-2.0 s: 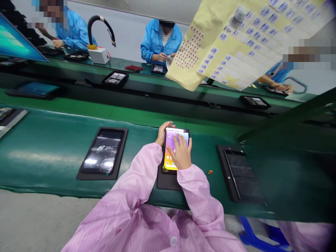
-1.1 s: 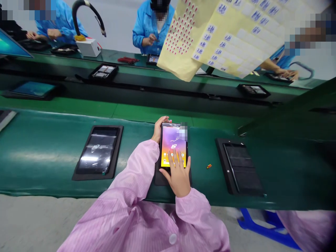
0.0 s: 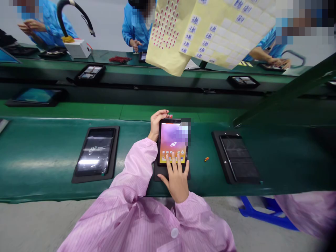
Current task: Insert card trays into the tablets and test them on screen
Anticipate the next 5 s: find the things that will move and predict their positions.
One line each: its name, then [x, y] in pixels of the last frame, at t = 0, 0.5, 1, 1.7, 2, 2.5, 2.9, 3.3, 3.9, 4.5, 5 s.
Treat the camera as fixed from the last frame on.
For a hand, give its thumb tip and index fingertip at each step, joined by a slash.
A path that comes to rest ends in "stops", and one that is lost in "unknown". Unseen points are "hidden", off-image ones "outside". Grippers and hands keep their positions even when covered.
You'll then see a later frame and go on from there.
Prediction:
black tablet: [173, 143] [172, 144] [168, 148] [170, 149] [172, 145] [171, 140] [170, 139] [172, 143] [170, 145] [169, 150] [172, 150]
small red and white card tray: [170, 116] [169, 116] [163, 120] [165, 121] [170, 115] [167, 110] [167, 110] [171, 112] [169, 114] [170, 117] [194, 104]
left hand: [166, 115]/[168, 113] [161, 114]/[163, 110] [156, 110]/[160, 109] [159, 107]/[164, 108] [161, 105]/[172, 109] [168, 107]/[167, 109] [166, 106]/[165, 109] [169, 108]/[168, 110] [166, 111]/[165, 113] [168, 112]/[166, 114] [158, 117]/[166, 116]
right hand: [158, 174]/[166, 156] [160, 148]/[165, 133] [158, 154]/[164, 139] [193, 139]/[181, 137] [189, 137]/[182, 138] [167, 142]/[168, 128] [159, 160]/[163, 144] [181, 121]/[178, 113] [170, 114]/[172, 117] [170, 116]/[174, 115] [195, 104]/[195, 109]

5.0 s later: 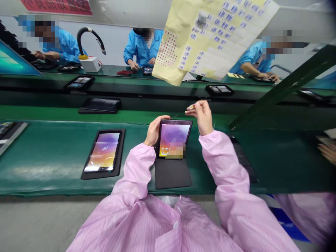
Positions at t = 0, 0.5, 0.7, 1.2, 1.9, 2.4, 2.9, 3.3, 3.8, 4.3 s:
black tablet: [174, 139] [176, 157] [175, 155] [174, 132] [176, 103] stops
black foam pad: [172, 162] [172, 162] [175, 163] [174, 139] [176, 107] stops
black tablet: [103, 152] [103, 152] [103, 152] [103, 152] [103, 152] [103, 152] [103, 152] [103, 153] [160, 157] [169, 158]
black foam pad: [104, 155] [104, 155] [104, 155] [104, 155] [104, 155] [104, 155] [104, 155] [105, 156] [160, 159] [170, 163]
black tablet: [101, 104] [101, 104] [101, 104] [101, 104] [115, 101] [121, 103] [53, 149] [65, 151] stops
black foam pad: [99, 108] [99, 108] [99, 108] [99, 108] [115, 105] [121, 106] [61, 152] [69, 154] stops
small red and white card tray: [191, 107] [187, 148] [195, 155] hidden hidden hidden [119, 125] [125, 136] [171, 151] [183, 153]
right hand: [192, 107]/[192, 111] [194, 144]/[192, 148] [198, 156]/[195, 158] [185, 139]/[184, 144] unknown

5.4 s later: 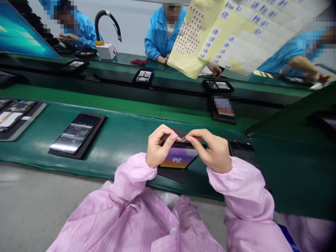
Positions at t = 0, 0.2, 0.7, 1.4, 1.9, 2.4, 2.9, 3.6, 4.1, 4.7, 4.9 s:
black tablet: [178, 155] [178, 155] [175, 158] [181, 151] [178, 147] [177, 142] [175, 137] [177, 135] [173, 140] stops
small red and white card tray: [181, 139] [178, 142] [177, 144] [178, 129] [177, 122] [172, 120] [177, 115] [173, 110] [174, 118] stops
left hand: [176, 135]/[177, 138] [174, 138]/[175, 140] [175, 139]/[176, 143] [163, 126]/[176, 129] [168, 119]/[175, 128] [163, 119]/[172, 127] [167, 112]/[175, 122] [162, 109]/[173, 116] [164, 117]/[174, 125] stops
right hand: [187, 139]/[185, 140] [181, 141]/[179, 143] [181, 146]/[178, 147] [203, 134]/[199, 123] [187, 154]/[186, 145] [187, 157]/[184, 146] [194, 149]/[202, 137] [206, 150]/[205, 142] [182, 149]/[182, 141] [184, 152]/[183, 145] [184, 152]/[182, 146]

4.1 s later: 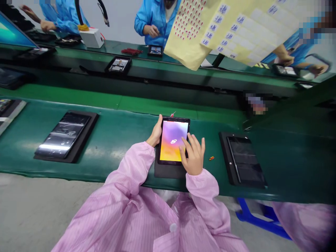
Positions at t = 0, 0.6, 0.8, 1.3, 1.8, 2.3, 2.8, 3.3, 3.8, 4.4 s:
right hand: [182, 147]/[182, 139] [184, 150]/[182, 143] [184, 150]/[181, 144] [184, 151]/[182, 146] [182, 152]/[180, 147] [164, 143]/[170, 129] [162, 163]/[168, 148] [162, 169]/[167, 153] [178, 149]/[182, 136] [176, 142]/[174, 129]

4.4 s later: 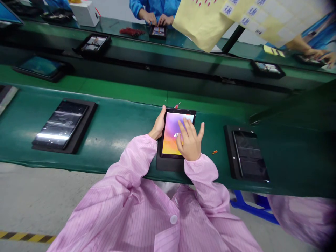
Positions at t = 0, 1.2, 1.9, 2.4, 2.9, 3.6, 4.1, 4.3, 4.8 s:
small red and white card tray: [177, 106] [177, 106] [179, 106] [180, 107] [181, 110] [180, 113] [180, 112] [180, 112] [227, 115]
left hand: [165, 105]/[178, 112] [165, 105]/[177, 112] [166, 105]/[180, 114] [166, 105]/[179, 112] [163, 107]/[173, 118] [163, 109]/[164, 125] [162, 109]/[166, 124] [161, 108]/[167, 123] [160, 103]/[166, 120]
right hand: [180, 135]/[178, 121] [169, 159]/[171, 148] [181, 157]/[175, 147] [191, 107]/[188, 106] [181, 110]/[182, 111] [180, 112]/[182, 117] [180, 114]/[182, 114] [181, 113]/[183, 114] [228, 111]/[224, 116]

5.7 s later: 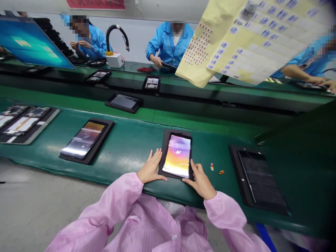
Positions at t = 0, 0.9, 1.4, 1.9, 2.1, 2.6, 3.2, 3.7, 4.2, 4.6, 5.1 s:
black tablet: [177, 155] [199, 115] stops
black foam pad: [176, 155] [199, 117] stops
black tablet: [84, 139] [84, 139] [84, 139] [84, 139] [84, 139] [86, 139] [82, 143] [118, 153] [179, 172] [180, 169] [183, 164]
black foam pad: [88, 142] [88, 142] [88, 142] [88, 142] [88, 142] [89, 140] [83, 146] [121, 158] [178, 180] [178, 174] [180, 173]
black tablet: [124, 102] [130, 100] [144, 116] [162, 138] [172, 165] [163, 165] [123, 148] [108, 140] stops
black foam pad: [124, 104] [129, 102] [143, 118] [161, 139] [172, 166] [163, 167] [120, 149] [106, 138] stops
left hand: [168, 183]/[164, 151] [118, 99]/[114, 97] unknown
right hand: [183, 177]/[188, 158] [173, 130]/[177, 122] unknown

